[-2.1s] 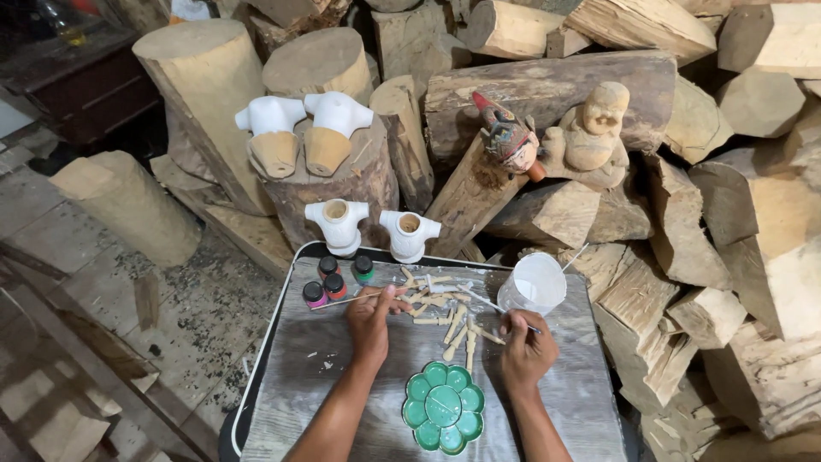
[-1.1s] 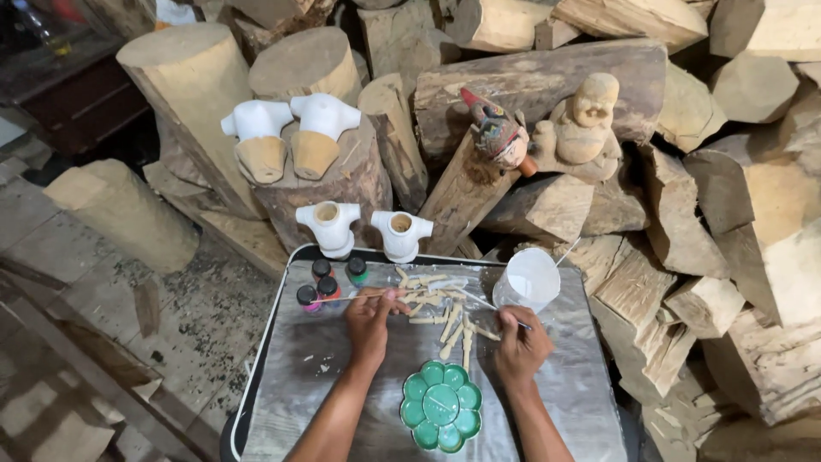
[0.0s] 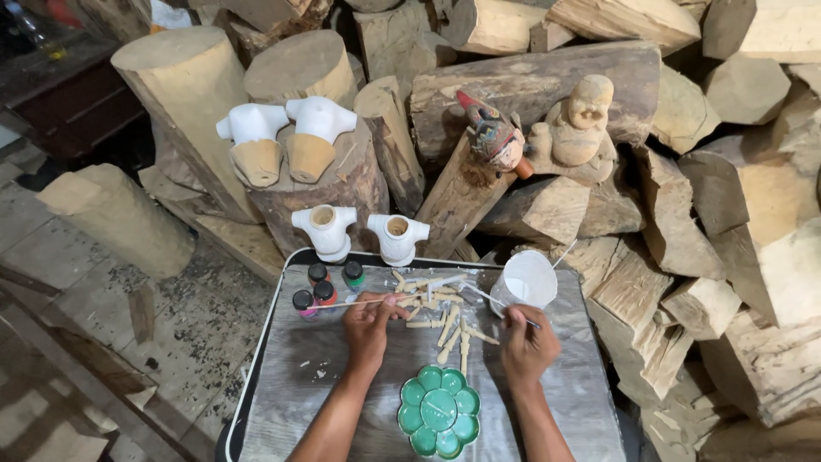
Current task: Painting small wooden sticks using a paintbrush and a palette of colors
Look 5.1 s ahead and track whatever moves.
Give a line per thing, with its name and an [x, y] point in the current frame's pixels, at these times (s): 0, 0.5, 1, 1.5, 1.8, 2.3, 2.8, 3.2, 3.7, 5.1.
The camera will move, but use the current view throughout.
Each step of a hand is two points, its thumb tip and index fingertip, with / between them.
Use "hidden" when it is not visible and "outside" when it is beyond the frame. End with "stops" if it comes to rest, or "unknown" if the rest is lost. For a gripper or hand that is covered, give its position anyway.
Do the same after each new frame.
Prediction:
blue-handled paintbrush: [500, 304] [503, 303] [502, 304] [495, 306] [483, 310] [486, 313] [492, 306] [497, 302] [495, 305] [495, 310]
right hand: [519, 308]/[510, 311] [521, 311]/[514, 311] [517, 314]/[511, 313] [507, 314]/[502, 315] [495, 316]/[488, 318] [500, 318]/[492, 323] [508, 310]/[497, 315] [513, 310]/[505, 314] [509, 313]/[505, 313] [512, 317]/[505, 319]

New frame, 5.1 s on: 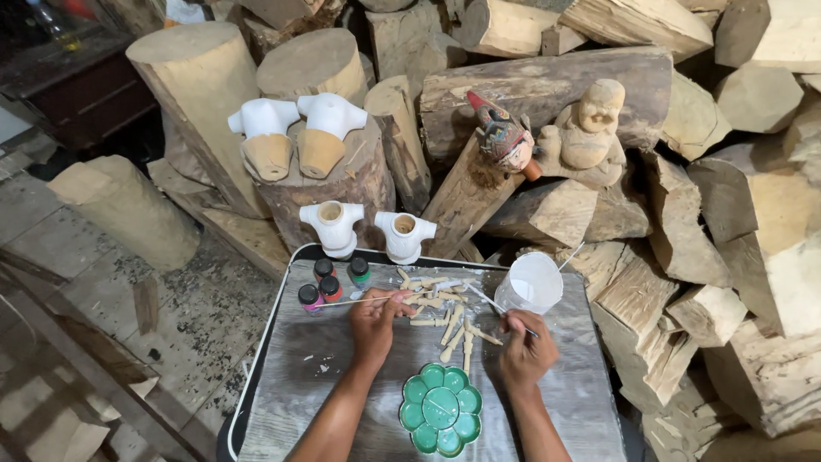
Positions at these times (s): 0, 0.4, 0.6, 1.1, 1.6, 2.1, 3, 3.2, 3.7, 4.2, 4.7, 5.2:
blue-handled paintbrush: [500, 309] [498, 311] [499, 314] [493, 310] [486, 318] [488, 319] [503, 310] [505, 314] [505, 315] [498, 315] stops
right hand: [517, 317]/[510, 318] [505, 317]/[510, 317] [511, 321]/[504, 316] [505, 314]/[496, 314] [493, 323]/[485, 322] [497, 324]/[489, 323] [513, 312]/[502, 319] [515, 317]/[502, 326] [513, 314]/[504, 319] [505, 314]/[499, 317] [498, 316]/[494, 317] [497, 314]/[493, 313]

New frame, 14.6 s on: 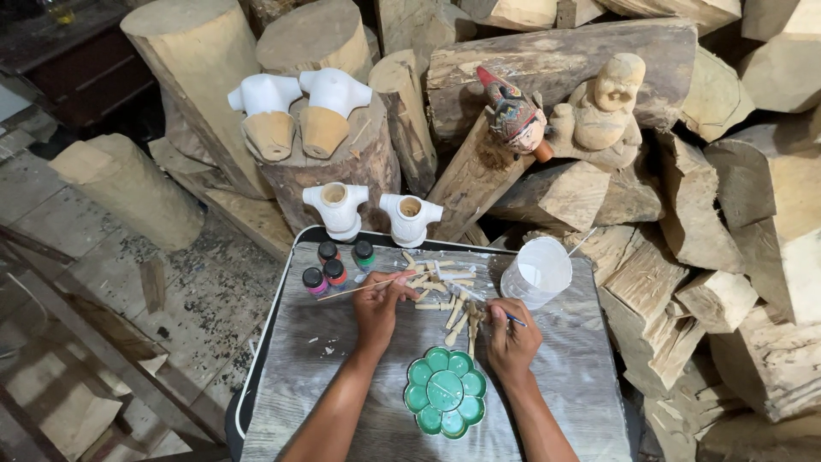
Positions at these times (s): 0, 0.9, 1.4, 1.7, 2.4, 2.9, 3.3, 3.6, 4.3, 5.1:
blue-handled paintbrush: [489, 304] [495, 303] [489, 299] [483, 297] [504, 294] [497, 295] [479, 301] [478, 306] [571, 296] [556, 286]
right hand: [499, 305]/[489, 304] [506, 306]/[497, 303] [499, 305]/[491, 300] [490, 303]/[483, 299] [510, 294]/[502, 291] [503, 297]/[496, 292] [480, 306]/[476, 300] [482, 308]/[476, 304] [577, 300]/[575, 296] [557, 286]/[560, 285]

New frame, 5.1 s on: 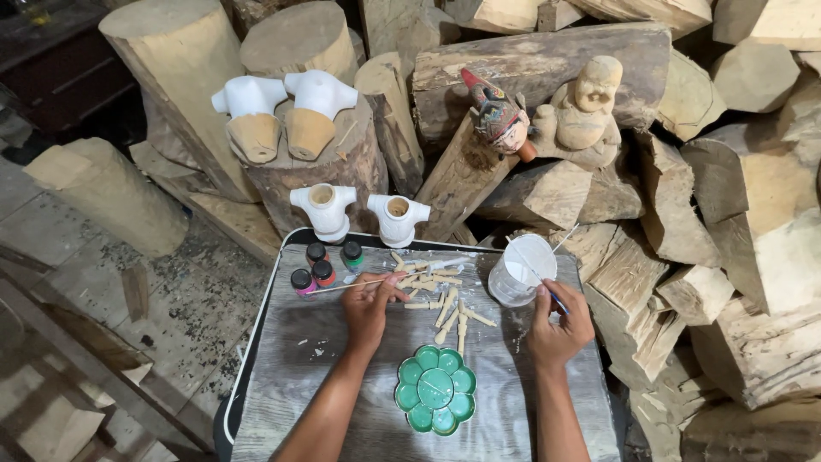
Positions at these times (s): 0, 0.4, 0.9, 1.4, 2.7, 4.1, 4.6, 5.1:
blue-handled paintbrush: [541, 282] [480, 300] [459, 301] [448, 298] stops
thin wooden stick with carved puppet arm: [381, 280] [396, 289] [403, 291] [406, 293] [410, 292] [408, 297] [407, 295] [415, 287]
left hand: [393, 276]/[393, 276] [410, 287]/[408, 286] [420, 289]/[416, 289] [423, 291]/[418, 293] [422, 290]/[418, 292] [422, 292]/[424, 291] [421, 292]/[420, 295] [417, 286]/[416, 286]
right hand: [543, 282]/[545, 281] [477, 306]/[481, 309] [460, 308]/[460, 307] stops

